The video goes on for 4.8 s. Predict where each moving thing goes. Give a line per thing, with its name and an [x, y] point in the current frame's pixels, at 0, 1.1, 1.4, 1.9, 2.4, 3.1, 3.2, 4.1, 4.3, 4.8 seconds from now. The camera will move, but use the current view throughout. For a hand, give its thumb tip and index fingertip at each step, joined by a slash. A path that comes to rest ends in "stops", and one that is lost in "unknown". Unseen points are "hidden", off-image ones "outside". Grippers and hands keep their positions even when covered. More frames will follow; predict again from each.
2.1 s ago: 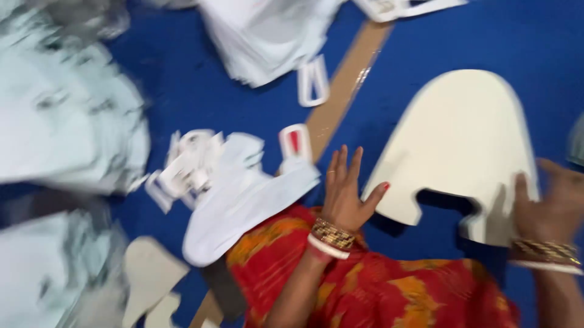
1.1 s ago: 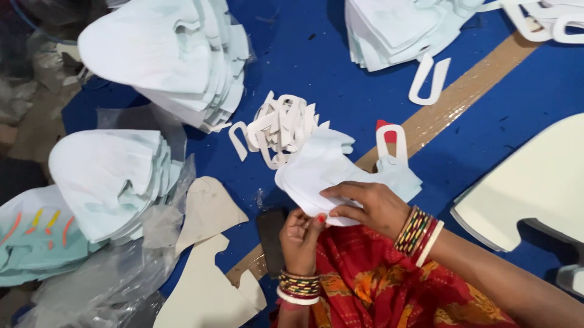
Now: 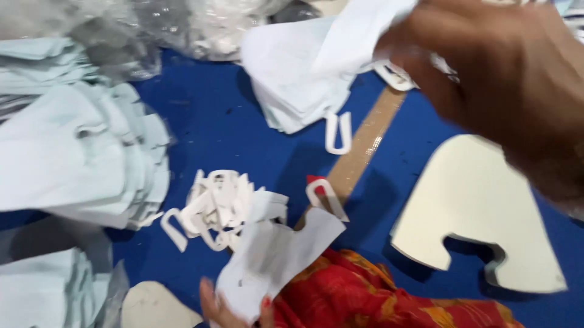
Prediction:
white and mint shoe upper with orange and yellow stripes: [360, 32] [433, 206] [488, 162] [468, 173] [466, 175] [472, 174] [473, 174] [471, 174] [474, 175] [478, 175]
pale shoe upper with U-shaped patch on its back: [269, 255] [277, 226] stops
left hand: [278, 325]/[218, 309] [385, 220]/[384, 187] [417, 185]/[409, 165] [416, 191]/[406, 167] [415, 192]/[403, 166] [414, 217]/[412, 195] [415, 218]/[413, 195] [411, 216]/[412, 196] [412, 216]/[410, 197] [447, 210]/[442, 177]
right hand: [396, 61]/[389, 55] [477, 238]/[485, 216] [540, 216]/[551, 193] [502, 215]/[512, 203] [498, 213]/[516, 198] [497, 240]/[528, 189] [497, 241]/[528, 189] [494, 242]/[524, 191] [498, 243]/[532, 191] [450, 218]/[474, 192]

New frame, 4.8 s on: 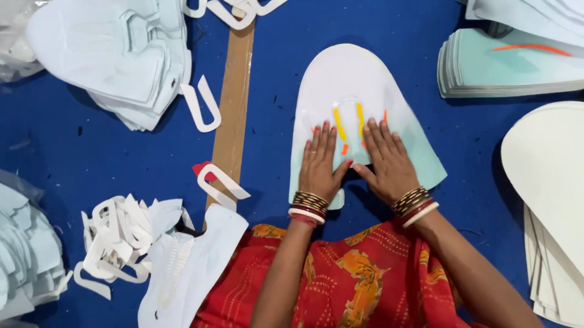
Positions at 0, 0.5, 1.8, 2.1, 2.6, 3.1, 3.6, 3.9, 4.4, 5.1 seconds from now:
cream shoe-shaped lining sheet: [552, 173] [552, 173] [552, 173] [552, 173] outside [581, 127] [351, 119] [356, 127] [316, 175] [316, 175]
pale shoe upper with U-shaped patch on its back: [182, 269] [182, 269] [182, 269] [182, 269] [182, 269] [182, 269] [182, 269] [182, 269] [182, 269] [217, 300]
left hand: [350, 160]/[332, 127] [351, 157]/[323, 121] [364, 151]/[305, 123] [362, 154]/[302, 127] [321, 150]/[291, 129] [404, 205]/[346, 127] [314, 167]/[289, 157] [323, 190]/[283, 166] outside outside
right hand: [355, 166]/[369, 127] [342, 156]/[338, 120] [323, 72]/[327, 31] [394, 100]/[420, 72] [530, 204]/[554, 184] outside [401, 115]/[407, 95] [419, 121]/[428, 106] [244, 301]/[217, 298] outside/[216, 321]

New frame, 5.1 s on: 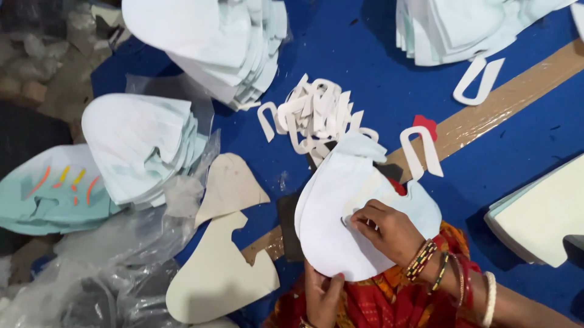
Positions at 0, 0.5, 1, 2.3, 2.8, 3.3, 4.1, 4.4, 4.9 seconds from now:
white and mint shoe upper with orange and yellow stripes: hidden hidden hidden [377, 231] hidden hidden outside outside outside
pale shoe upper with U-shaped patch on its back: [360, 210] [363, 216] [371, 227] [481, 155] [436, 173] [398, 189] [360, 184] stops
left hand: [340, 276]/[317, 243] [346, 287]/[326, 256] [299, 258]/[304, 249] [323, 277]/[320, 271] unknown
right hand: [357, 226]/[356, 220] [348, 236]/[354, 232] [454, 151]/[455, 139] outside unknown

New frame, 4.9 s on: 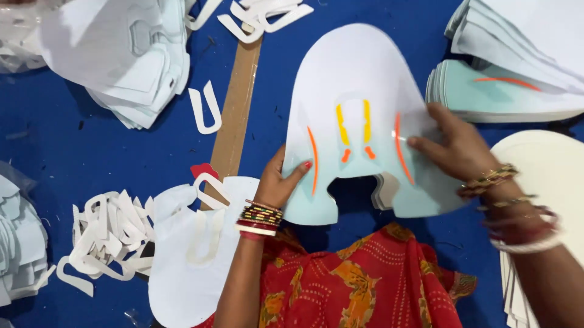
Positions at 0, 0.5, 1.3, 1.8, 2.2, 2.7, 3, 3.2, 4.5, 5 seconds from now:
left hand: [311, 164]/[305, 146] [318, 161]/[307, 145] [320, 160]/[306, 145] [321, 184]/[303, 146] [321, 185]/[315, 163] [321, 184]/[315, 163] [323, 187]/[317, 164] [324, 186]/[317, 162] [347, 188]/[333, 154] [354, 181]/[332, 147]
right hand: [412, 141]/[433, 104] [396, 132]/[404, 115] [393, 133]/[403, 111] [409, 166]/[414, 125] [409, 166]/[409, 142] [412, 167]/[427, 157] [382, 149]/[385, 126] [369, 156]/[370, 127] [370, 157]/[376, 125] [366, 112]/[371, 94]

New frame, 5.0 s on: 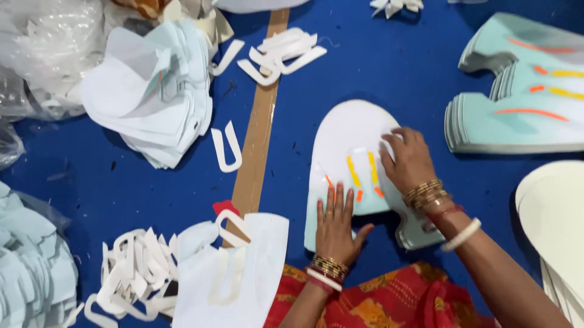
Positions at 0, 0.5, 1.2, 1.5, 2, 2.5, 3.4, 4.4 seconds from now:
left hand: [373, 223]/[349, 188] [378, 230]/[348, 190] [362, 205]/[342, 174] [362, 203]/[339, 172] [391, 200]/[376, 163] [369, 181]/[356, 149] [369, 126]/[364, 99] [366, 242]/[345, 195]
right hand: [382, 153]/[387, 135] [362, 112]/[364, 108] [350, 227]/[346, 188] [344, 190]/[342, 153] [359, 120]/[365, 102] [355, 167]/[352, 133] [374, 166]/[378, 134] [412, 265]/[405, 235]

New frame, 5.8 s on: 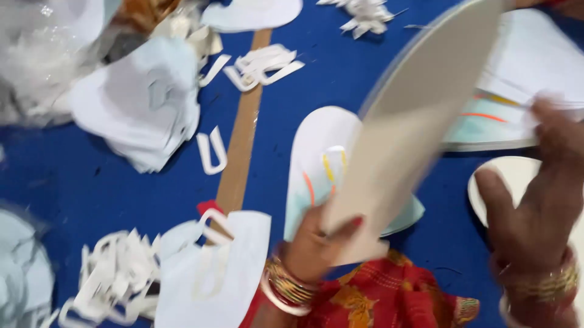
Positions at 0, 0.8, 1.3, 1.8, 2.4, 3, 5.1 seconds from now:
cream shoe-shaped lining sheet: [411, 137] [314, 170] [282, 206] stops
pale shoe upper with U-shaped patch on its back: [212, 272] [241, 264] [241, 254] [241, 257] [247, 257] [242, 259] [275, 253]
left hand: [360, 223]/[354, 192] outside outside/[225, 319] [235, 327]/[233, 326] outside [229, 327]/[220, 318] [184, 292]/[197, 267]
right hand: [477, 172]/[522, 142] [290, 231]/[283, 219] [237, 326]/[234, 310] [246, 309]/[243, 314] [248, 290]/[247, 293] [219, 298]/[221, 285] unknown

